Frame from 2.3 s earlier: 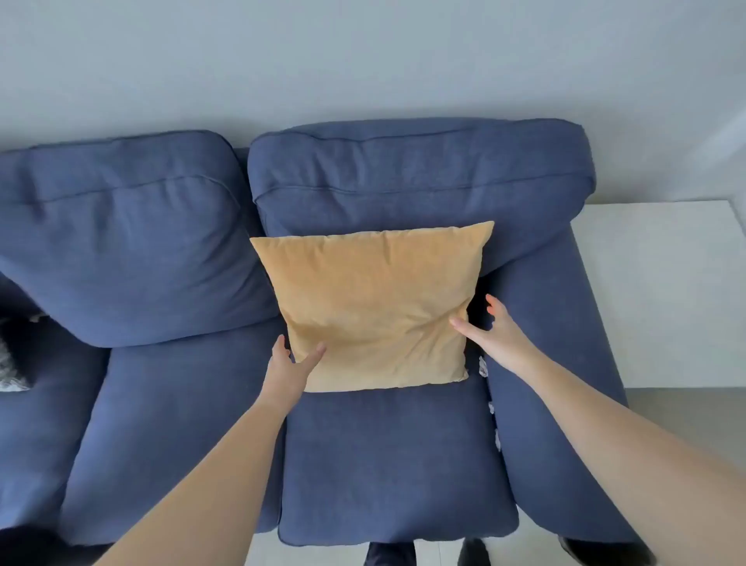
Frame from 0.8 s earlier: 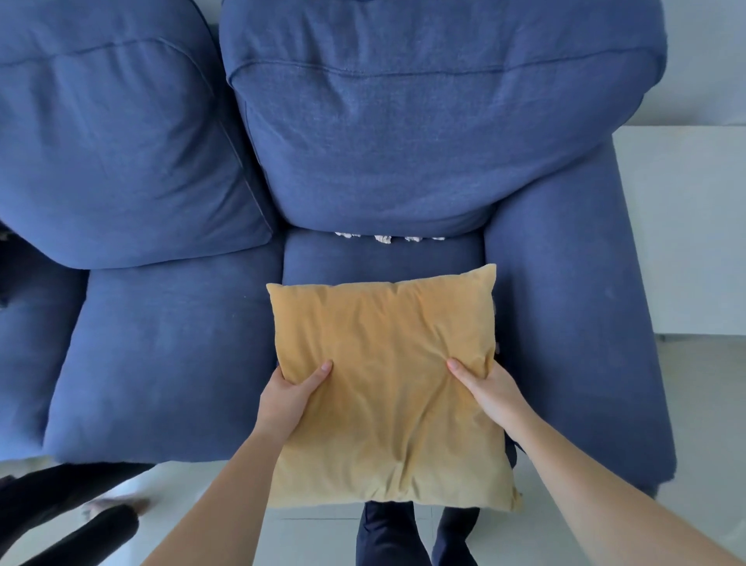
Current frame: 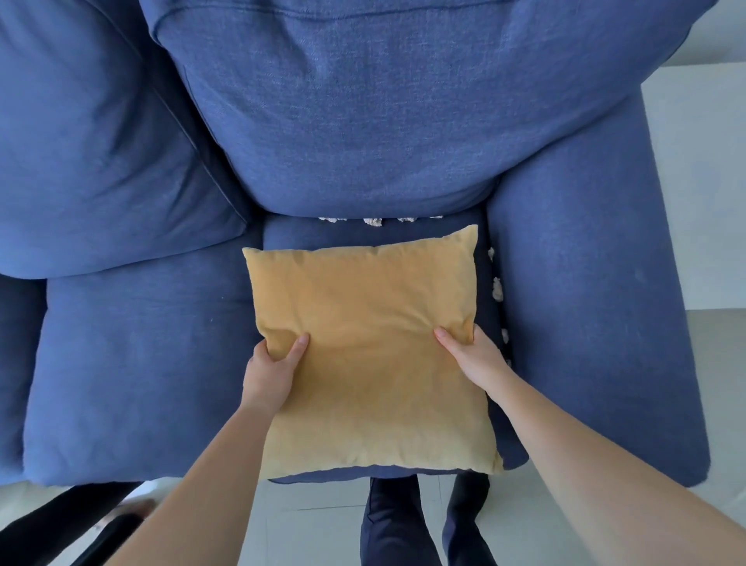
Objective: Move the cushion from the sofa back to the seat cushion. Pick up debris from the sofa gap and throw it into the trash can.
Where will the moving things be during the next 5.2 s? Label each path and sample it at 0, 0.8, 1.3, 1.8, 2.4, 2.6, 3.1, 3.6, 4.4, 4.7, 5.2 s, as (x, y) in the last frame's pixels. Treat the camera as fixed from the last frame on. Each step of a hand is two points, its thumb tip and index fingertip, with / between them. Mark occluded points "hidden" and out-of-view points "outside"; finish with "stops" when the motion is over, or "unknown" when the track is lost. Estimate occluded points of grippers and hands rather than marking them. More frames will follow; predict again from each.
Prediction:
yellow cushion: (373, 356) (364, 336) stops
white paper scrap: (510, 369) (510, 369) (510, 369) (504, 364) (503, 428) (539, 476) (621, 498) (601, 439) stops
white paper scrap: (505, 335) (505, 335) (505, 335) (501, 340) (490, 365) (496, 416) (553, 458) (574, 419) stops
left hand: (305, 330)/(277, 341) (456, 324)/(455, 311) (506, 334)/(506, 321) (509, 335)/(505, 329) (516, 377)/(513, 373) (538, 440)/(536, 434) (636, 509)/(627, 504) (651, 482)/(645, 465) (584, 503)/(580, 493) (538, 432)/(532, 415) (501, 296)/(497, 278)
right hand: (435, 324)/(452, 324) (501, 383)/(500, 388) (509, 358)/(501, 364) (509, 358)/(500, 364) (534, 446)/(529, 446) (583, 513)/(585, 509) (705, 548)/(714, 553) (711, 523)/(710, 518) (654, 539)/(652, 531) (576, 501)/(576, 500) (508, 342)/(515, 348)

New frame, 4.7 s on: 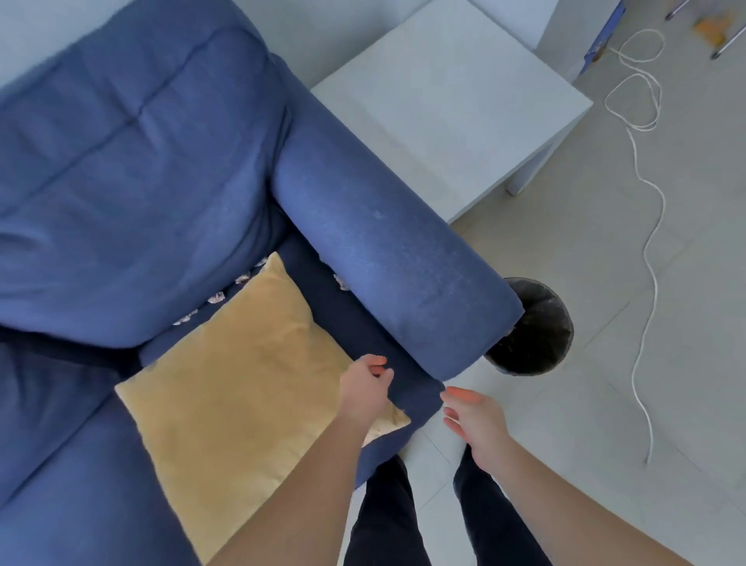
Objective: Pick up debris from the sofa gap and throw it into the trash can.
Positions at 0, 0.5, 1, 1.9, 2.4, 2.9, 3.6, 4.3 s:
white paper scrap: (340, 282) (340, 282) (339, 280) (342, 297) (399, 321) (565, 343) (531, 313) (531, 313)
white paper scrap: (319, 259) (319, 259) (319, 259) (314, 257) (357, 294) (519, 331) (522, 339) (522, 339)
left hand: (385, 370)/(383, 360) (314, 290)/(309, 279) (312, 264)/(311, 254) (306, 252)/(304, 259) (357, 290)/(355, 294) (542, 328)/(547, 325) (535, 347)/(526, 334) (561, 322)/(555, 307)
right hand: (443, 398)/(443, 398) (343, 318)/(363, 317) (323, 273)/(326, 279) (328, 293)/(331, 296) (394, 317)/(398, 316) (574, 341)/(572, 336) (581, 334)/(589, 321) (596, 318)/(596, 301)

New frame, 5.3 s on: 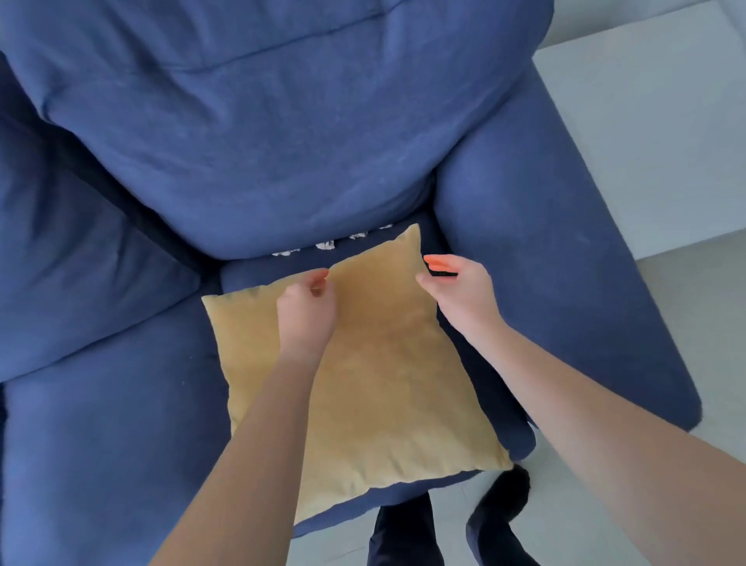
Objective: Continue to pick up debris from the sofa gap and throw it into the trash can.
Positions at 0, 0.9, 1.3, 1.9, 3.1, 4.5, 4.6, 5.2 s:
white paper scrap: (286, 252) hidden hidden (280, 251) outside hidden hidden hidden
white paper scrap: (325, 245) (325, 245) (323, 243) (319, 233) outside hidden hidden hidden
left hand: (325, 281)/(325, 271) (286, 248)/(283, 263) (285, 247)/(282, 263) (282, 248)/(280, 253) outside outside outside (413, 272)/(404, 261)
right hand: (421, 275)/(426, 257) (307, 246)/(316, 246) (316, 241)/(324, 244) (320, 242)/(318, 245) outside outside outside (515, 266)/(512, 252)

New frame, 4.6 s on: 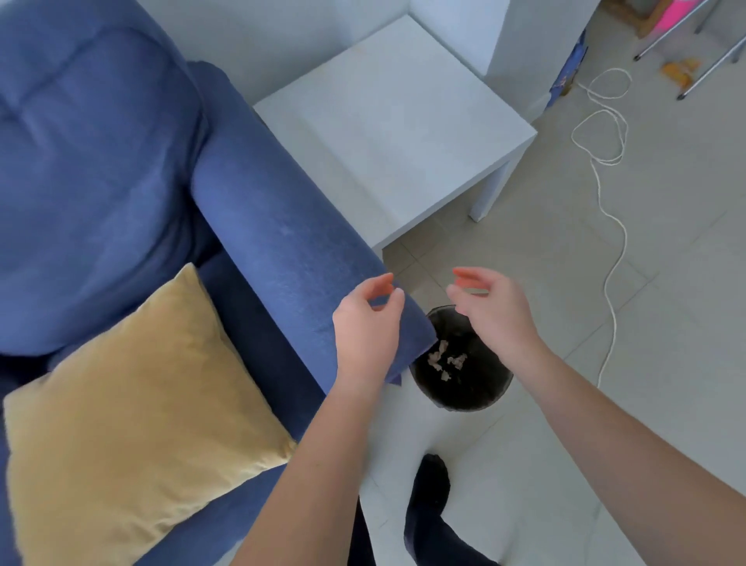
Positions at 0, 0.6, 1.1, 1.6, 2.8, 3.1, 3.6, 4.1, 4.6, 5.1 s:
white paper scrap: hidden (162, 290) (162, 290) hidden (161, 263) (299, 259) (479, 349) (462, 375) hidden hidden
white paper scrap: (203, 281) (203, 281) hidden hidden (255, 266) (346, 295) (498, 344) (475, 360) hidden hidden
left hand: (393, 286)/(391, 271) (131, 309)/(133, 302) (138, 295)/(141, 299) (156, 280)/(160, 293) (168, 261)/(162, 260) (306, 256)/(301, 256) (483, 345)/(483, 336) (463, 370)/(457, 361) (451, 374)/(445, 362) (425, 374)/(422, 360)
right hand: (450, 286)/(452, 270) (203, 274)/(213, 263) (161, 283)/(164, 285) (174, 280)/(183, 284) (213, 260)/(214, 254) (350, 255)/(349, 250) (507, 341)/(505, 338) (485, 357)/(478, 354) (476, 368)/(482, 356) (456, 354)/(459, 331)

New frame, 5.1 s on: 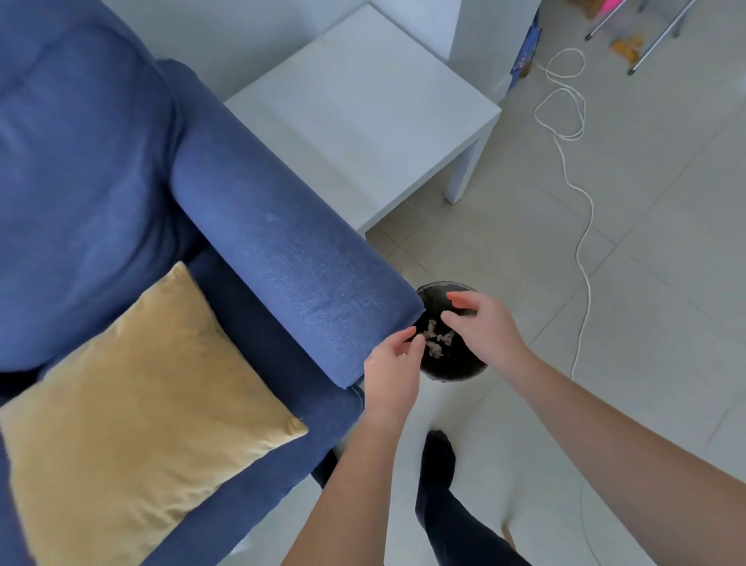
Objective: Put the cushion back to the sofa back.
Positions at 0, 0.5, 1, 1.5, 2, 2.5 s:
yellow cushion: (146, 420) (146, 420) (146, 420) (162, 422) (174, 421) (91, 374)
left hand: (418, 335)/(414, 325) (208, 361)/(214, 348) (44, 425)/(46, 414) outside (46, 464)/(48, 477) outside
right hand: (445, 315)/(446, 296) (267, 328)/(274, 300) (141, 369)/(174, 322) (89, 387)/(188, 331) (114, 375)/(187, 347) (67, 340)/(117, 305)

